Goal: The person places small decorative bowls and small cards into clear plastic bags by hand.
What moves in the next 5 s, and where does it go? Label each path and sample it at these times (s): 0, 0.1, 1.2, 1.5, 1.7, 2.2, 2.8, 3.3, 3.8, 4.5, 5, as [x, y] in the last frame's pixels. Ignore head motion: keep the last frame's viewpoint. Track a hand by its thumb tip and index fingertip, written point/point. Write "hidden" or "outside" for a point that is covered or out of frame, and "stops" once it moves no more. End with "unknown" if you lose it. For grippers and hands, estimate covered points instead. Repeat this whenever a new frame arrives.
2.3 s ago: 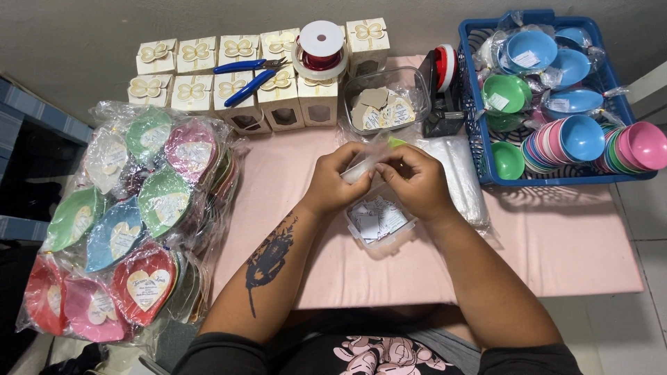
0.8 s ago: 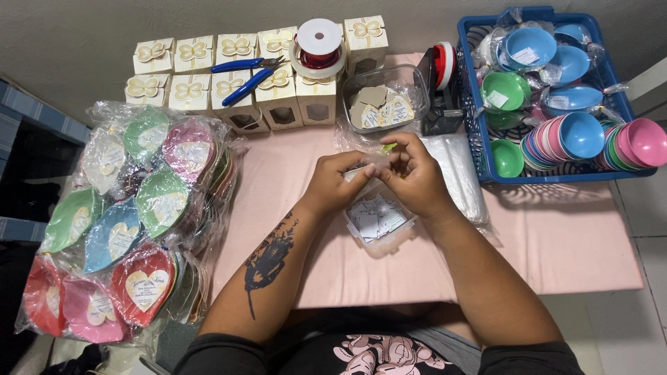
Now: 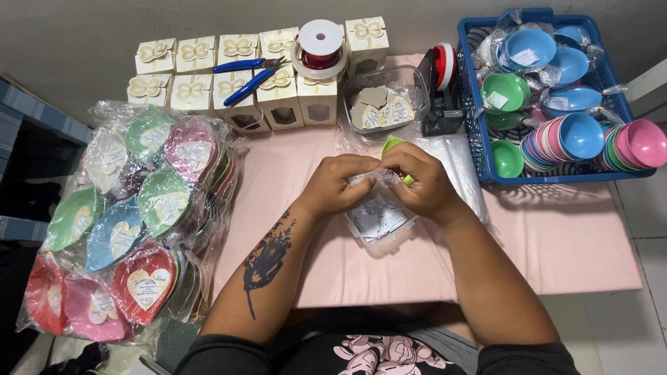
small white bowl in a clear plastic bag: [364, 180] [364, 181] [367, 157] [370, 156] [369, 160] [366, 159] [369, 167] [366, 164] [362, 164] [368, 166] [369, 162]
left hand: [373, 180]/[384, 169] [373, 182]/[383, 173] [378, 165]/[387, 154] [380, 164]/[385, 158] [388, 175]/[386, 158] [377, 172]/[377, 166] [378, 179]/[376, 172] [374, 167]/[371, 170] [374, 166]/[368, 158] [377, 169]/[372, 157] [375, 165]/[371, 162]
right hand: [376, 174]/[374, 168] [374, 175]/[371, 167] [395, 160]/[389, 148] [394, 160]/[390, 155] [393, 160]/[390, 151] [390, 161]/[386, 150] [389, 167]/[387, 158] [390, 165]/[386, 159] [384, 165]/[382, 143] [384, 164]/[378, 159] [382, 163]/[377, 159]

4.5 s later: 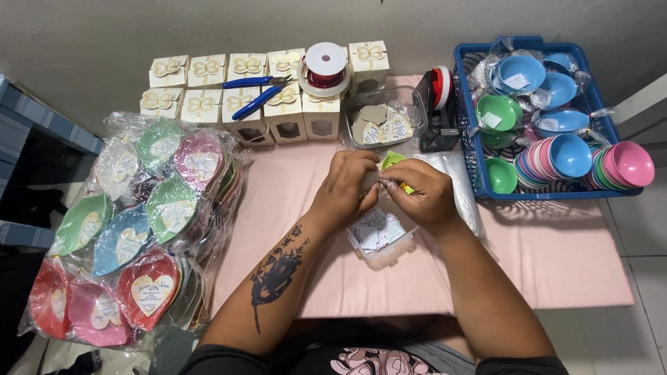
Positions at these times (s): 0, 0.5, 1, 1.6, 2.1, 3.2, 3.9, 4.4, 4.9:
small white bowl in a clear plastic bag: [369, 181] [369, 178] [370, 176] [360, 195] [356, 187] [361, 183] [361, 181] [363, 174] [364, 183]
left hand: [377, 184]/[373, 173] [375, 180]/[372, 178] [380, 180]/[376, 166] [355, 175]/[376, 170] [368, 195]/[384, 170] [372, 195]/[378, 165] [374, 189]/[375, 160] [381, 182]/[366, 175] [375, 180]/[377, 169]
right hand: [384, 180]/[378, 175] [382, 178]/[378, 175] [386, 174]/[380, 173] [378, 186]/[372, 188] [381, 181]/[377, 182] [380, 180]/[379, 178] [381, 172]/[380, 166] [378, 178]/[375, 176] [376, 181]/[372, 182]

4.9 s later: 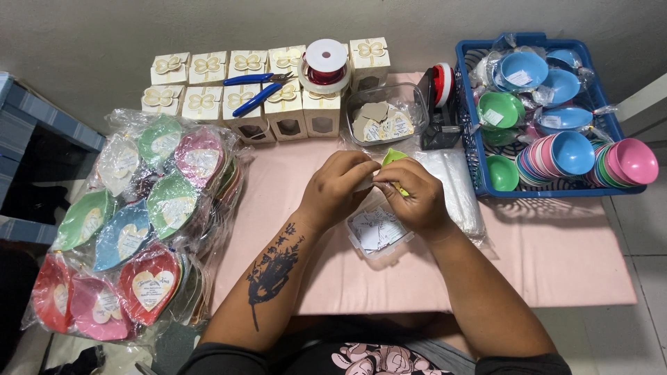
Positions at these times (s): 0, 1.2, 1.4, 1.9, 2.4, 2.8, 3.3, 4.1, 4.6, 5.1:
small white bowl in a clear plastic bag: [365, 180] [366, 175] [368, 167] [365, 159] [358, 169] [358, 175] [360, 173] [358, 178] stops
left hand: [376, 177]/[378, 166] [382, 188]/[371, 160] [377, 179]/[369, 166] [362, 181]/[370, 161] [365, 167]/[359, 143] [367, 174]/[366, 155] [362, 164]/[355, 164] [361, 165]/[362, 164] [357, 168]/[359, 164] [353, 170]/[353, 169]
right hand: [376, 178]/[373, 179] [387, 168]/[384, 172] [386, 168]/[383, 168] [393, 163]/[395, 161] [386, 171]/[386, 171] [385, 171]/[386, 168] [384, 171]/[384, 169] [381, 174]/[381, 172] stops

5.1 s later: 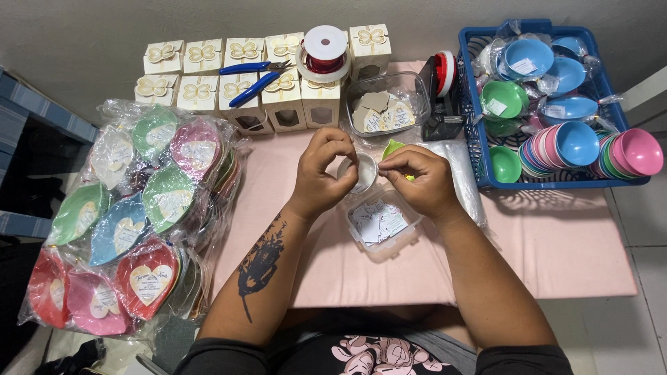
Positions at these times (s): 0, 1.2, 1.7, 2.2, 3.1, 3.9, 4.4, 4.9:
left hand: [354, 161]/[354, 160] [370, 180]/[372, 165] [370, 177]/[374, 168] [370, 172]/[372, 170] stops
right hand: [383, 169]/[381, 166] [377, 169]/[373, 166] [383, 163]/[377, 160] [409, 143]/[405, 139] [403, 175]/[401, 172] [401, 172]/[399, 166] stops

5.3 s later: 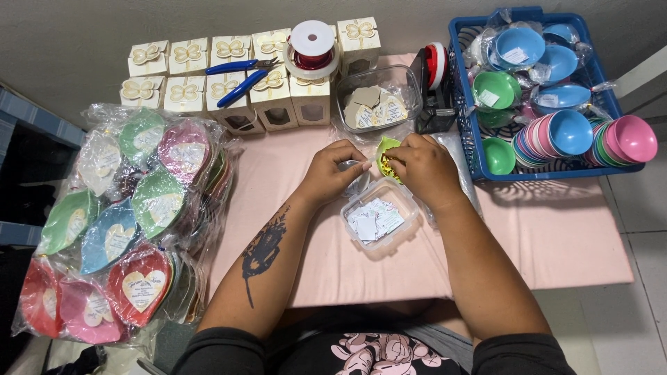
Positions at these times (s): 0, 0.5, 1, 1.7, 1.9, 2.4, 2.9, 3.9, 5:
gold twist tie: hidden hidden [391, 152] [372, 156] [372, 155] [371, 163] [368, 164] [370, 157] [375, 157]
right hand: [394, 164]/[389, 155] [392, 160]/[390, 156] [398, 152]/[395, 150] [381, 154]/[378, 152] [381, 154]/[378, 152] [373, 166]/[373, 129] [376, 168]/[369, 160] [373, 161]/[373, 150] [378, 161]/[381, 153]

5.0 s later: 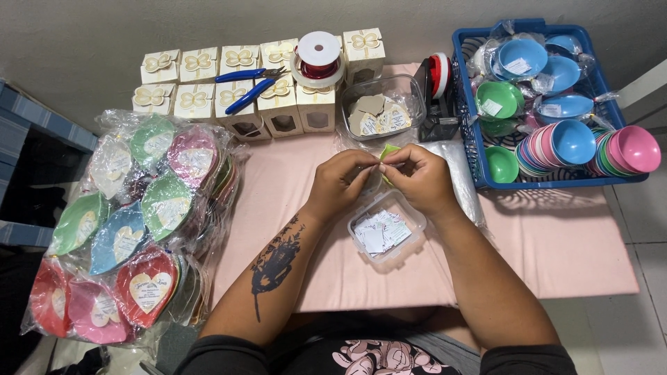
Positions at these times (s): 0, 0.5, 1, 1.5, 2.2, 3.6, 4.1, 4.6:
right hand: [382, 167]/[385, 159] [383, 165]/[382, 163] [381, 164]/[380, 154] [375, 167]/[379, 144] [374, 168]/[375, 149] [378, 164]/[376, 164] [377, 163]/[375, 167] [380, 164]/[378, 159]

